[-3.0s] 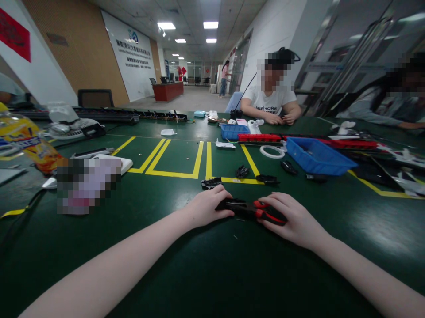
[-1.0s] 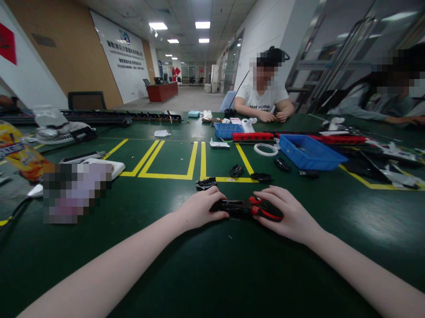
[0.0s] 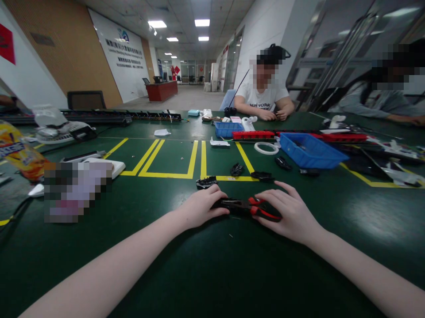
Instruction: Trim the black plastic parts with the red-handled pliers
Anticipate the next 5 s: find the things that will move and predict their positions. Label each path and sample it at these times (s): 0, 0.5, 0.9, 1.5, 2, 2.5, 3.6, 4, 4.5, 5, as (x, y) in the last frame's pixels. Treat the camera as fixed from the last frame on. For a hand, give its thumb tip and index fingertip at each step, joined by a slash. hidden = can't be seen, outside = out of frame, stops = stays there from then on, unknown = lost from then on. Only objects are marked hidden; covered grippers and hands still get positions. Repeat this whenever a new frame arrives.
left hand: (227, 211)/(228, 200) (228, 213)/(227, 203) (227, 213)/(227, 202) (227, 213)/(228, 201) (227, 213)/(227, 200) (229, 212)/(226, 199) (229, 210)/(226, 198) (229, 211)/(226, 198) (228, 213)/(225, 198) (233, 221)/(217, 201)

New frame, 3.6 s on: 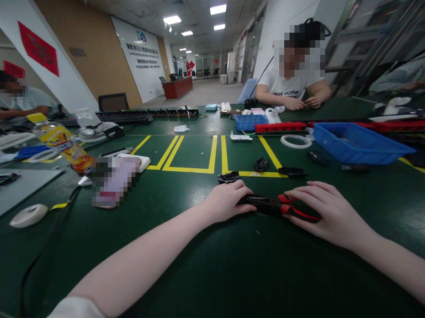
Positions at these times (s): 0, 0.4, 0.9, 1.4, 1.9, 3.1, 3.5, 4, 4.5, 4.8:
red-handled pliers: (284, 205) (285, 205) (285, 206) (287, 205) (290, 207) stops
left hand: (256, 208)/(252, 196) (256, 209)/(252, 195) (255, 211)/(251, 196) (261, 220)/(242, 198) (262, 226)/(263, 185) (257, 214)/(259, 186) stops
right hand: (290, 212)/(283, 196) (290, 212)/(284, 197) (290, 214)/(285, 197) (291, 212)/(286, 193) (294, 213)/(290, 193) (292, 217)/(286, 197) (291, 217)/(287, 199) (294, 220)/(288, 201) stops

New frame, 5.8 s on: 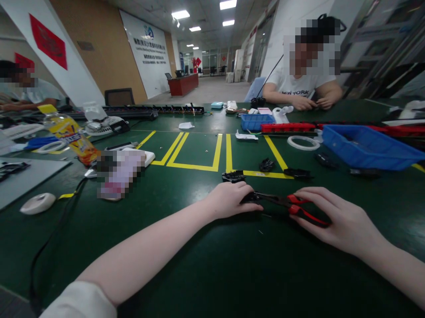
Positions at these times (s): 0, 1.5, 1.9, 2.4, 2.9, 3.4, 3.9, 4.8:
left hand: (263, 210)/(251, 197) (257, 205)/(248, 195) (255, 206)/(250, 193) (261, 210)/(251, 193) (258, 206)/(252, 190) (261, 207)/(250, 193) (257, 205)/(251, 190) (261, 205)/(256, 189)

